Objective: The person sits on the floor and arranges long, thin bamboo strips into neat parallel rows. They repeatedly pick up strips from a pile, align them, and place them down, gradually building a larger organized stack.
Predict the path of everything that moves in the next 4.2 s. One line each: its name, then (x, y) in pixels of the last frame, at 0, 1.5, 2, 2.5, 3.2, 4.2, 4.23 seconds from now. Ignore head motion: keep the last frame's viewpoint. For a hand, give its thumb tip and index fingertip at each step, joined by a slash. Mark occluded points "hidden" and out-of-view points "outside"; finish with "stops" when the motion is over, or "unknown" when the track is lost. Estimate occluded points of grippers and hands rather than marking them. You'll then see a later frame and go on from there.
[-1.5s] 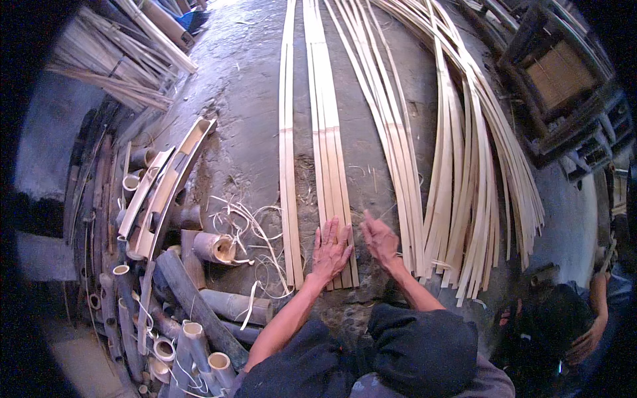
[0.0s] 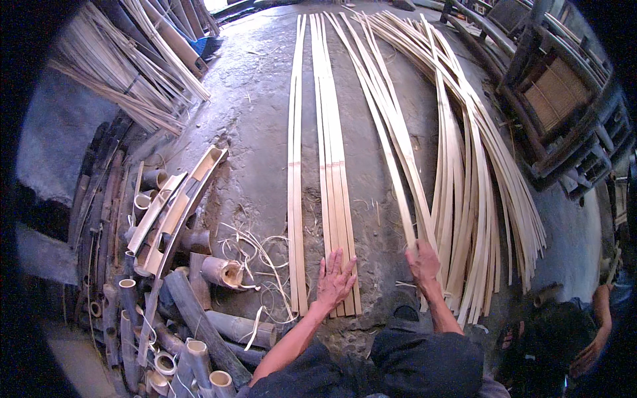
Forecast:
long thin bamboo strip: (408, 169) (347, 166) (338, 168) stops
long thin bamboo strip: (322, 169) (322, 169) (312, 165) (305, 170) (309, 169) stops
long thin bamboo strip: (329, 169) (329, 169) (329, 169) (316, 170) stops
left hand: (355, 278)/(354, 257) (337, 270)/(323, 252) (325, 259)/(318, 248) (316, 258)/(307, 245) (320, 255)/(312, 242) stops
right hand: (409, 251)/(416, 245) (359, 270)/(368, 254) (344, 263)/(354, 245) (324, 275)/(332, 258) (334, 273)/(344, 254) (319, 280)/(326, 257) (319, 281)/(326, 257)

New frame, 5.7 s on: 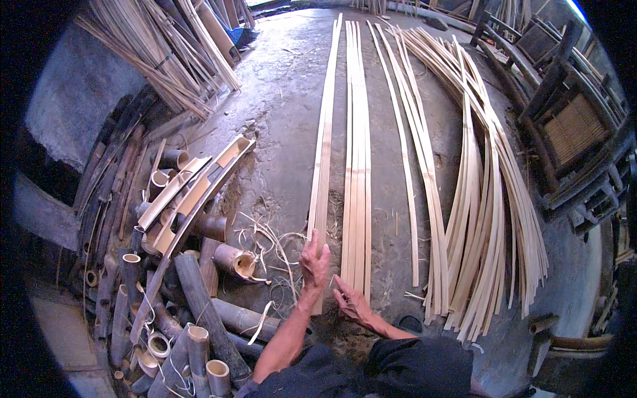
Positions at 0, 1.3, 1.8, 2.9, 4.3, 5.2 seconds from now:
long thin bamboo strip: (425, 169) (425, 169) (444, 188) (401, 174) (382, 174) (369, 172)
left hand: (326, 247)/(312, 230) (307, 253)/(294, 237) (365, 280)/(357, 255) (366, 280)/(366, 259) (367, 280)/(366, 259) (341, 248)/(342, 234)
right hand: (335, 291)/(336, 275) (412, 271)/(422, 259) (429, 272)/(435, 257) (388, 266)/(396, 252) (376, 278)/(383, 262) (336, 277)/(341, 262)

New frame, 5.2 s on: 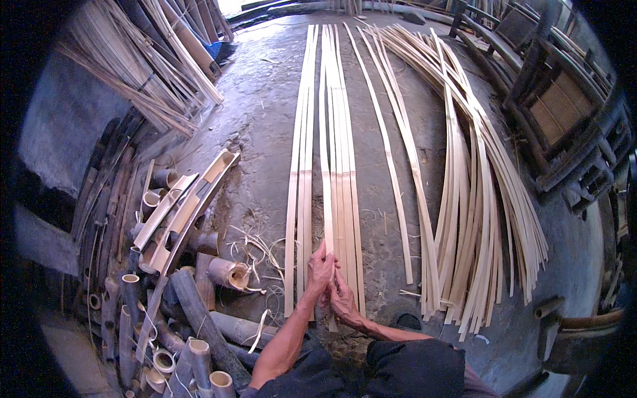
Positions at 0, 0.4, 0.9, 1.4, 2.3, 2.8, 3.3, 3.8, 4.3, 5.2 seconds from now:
long thin bamboo strip: (325, 174) (321, 173) (294, 169) (295, 171) (293, 175) stops
long thin bamboo strip: (309, 174) (309, 174) (309, 174) (309, 174) (329, 173) (331, 171) (317, 172) (310, 176) stops
long thin bamboo strip: (302, 174) (302, 174) (302, 174) (302, 174) (302, 174) (310, 175) (268, 166) (272, 177) (273, 175) (310, 171)
left hand: (332, 253)/(332, 239) (329, 249)/(321, 238) (297, 242)/(287, 233) (304, 247)/(297, 237) (316, 256)/(300, 233) (313, 247)/(305, 233) (273, 237)/(265, 230) (278, 250)/(270, 242) (282, 249)/(271, 241) (321, 255)/(309, 245)
right hand: (329, 282)/(334, 267) (331, 291)/(333, 275) (336, 300)/(333, 290) (316, 302)/(319, 279) (335, 290)/(341, 271) (338, 288)/(345, 267) (321, 291)/(330, 268) (310, 297)/(318, 270) (314, 298)/(320, 272) (325, 305)/(326, 282)

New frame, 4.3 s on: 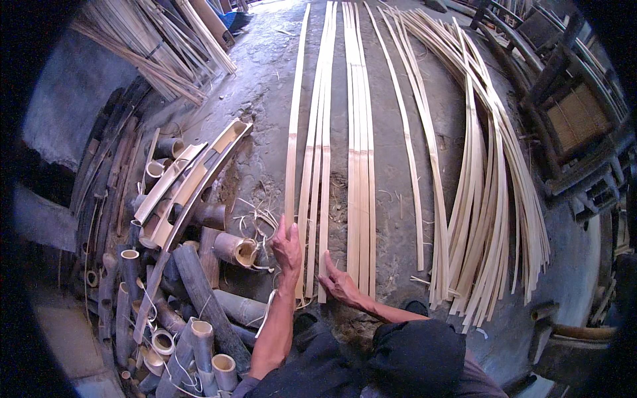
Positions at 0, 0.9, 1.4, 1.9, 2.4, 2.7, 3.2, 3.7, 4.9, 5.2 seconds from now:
long thin bamboo strip: (292, 147) (332, 146) (351, 152) (347, 152) (350, 151) (364, 146) (386, 157) (384, 157) (378, 156) (378, 156)
left hand: (295, 225)/(283, 216) (335, 234)/(322, 222) (350, 241)/(341, 224) (347, 236)/(336, 222) (349, 234)/(338, 218) (367, 229)/(355, 214) (375, 261)/(372, 240) (371, 264)/(370, 244) (385, 274)/(382, 247) (382, 272)/(379, 246)
right hand: (323, 278)/(331, 251) (334, 286)/(337, 262) (345, 287)/(352, 262) (343, 287)/(349, 263) (346, 281)/(353, 258) (359, 272)/(368, 252) (380, 264)/(389, 247) (378, 270)/(386, 252) (416, 249)/(423, 239) (404, 261)/(412, 246)

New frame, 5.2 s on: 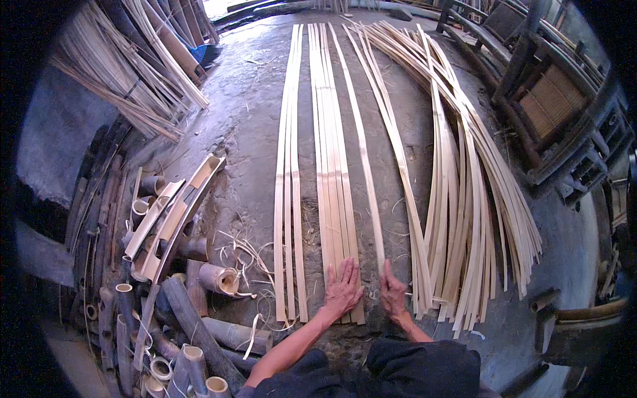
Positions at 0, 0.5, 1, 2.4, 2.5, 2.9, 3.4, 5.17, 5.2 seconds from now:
long thin bamboo strip: (367, 171) (356, 177) (354, 177) (344, 177) stops
long thin bamboo strip: (320, 177) (320, 177) (320, 177) (314, 175) (315, 175) (304, 174) stops
long thin bamboo strip: hidden hidden hidden (398, 160) (398, 160) (398, 160) (398, 160) (362, 179) (358, 179)
right hand: (382, 275)/(389, 260) (370, 292)/(375, 275) (366, 297)/(372, 282) (323, 296)/(327, 287) (323, 297)/(326, 287) (314, 294)/(318, 269) (309, 297)/(315, 269) (372, 273)/(380, 258) (370, 273)/(377, 258)

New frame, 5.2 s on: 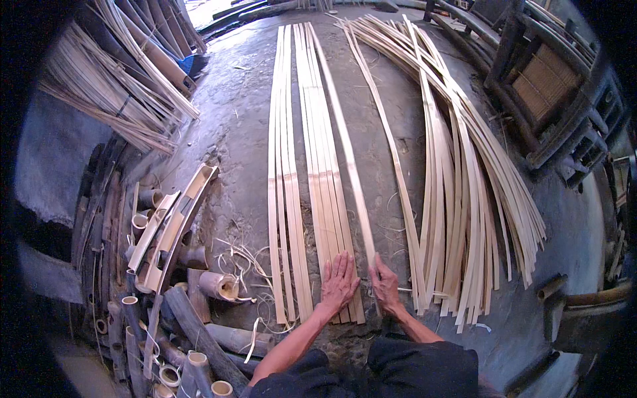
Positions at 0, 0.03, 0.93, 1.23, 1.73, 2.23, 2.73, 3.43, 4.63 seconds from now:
long thin bamboo strip: (354, 174) (351, 174) (348, 173) (351, 170) (339, 171) stops
long thin bamboo strip: (312, 177) (312, 177) (312, 177) (312, 177) (313, 172) (309, 175) (312, 173) (300, 173) (268, 177)
left hand: (358, 279)/(351, 257) (358, 279)/(351, 257) (358, 276)/(351, 254) (357, 275)/(350, 254) (325, 238)/(327, 232) (321, 249)/(322, 246) (323, 248)/(311, 235) (319, 246)/(306, 237) (277, 249)/(265, 236)
right hand: (371, 268)/(378, 252) (368, 269)/(375, 253) (365, 277)/(372, 262) (365, 277)/(374, 261) (330, 273)/(336, 255) (324, 290)/(330, 267) (324, 287)/(329, 263) (318, 295)/(324, 268) (341, 285)/(338, 275)

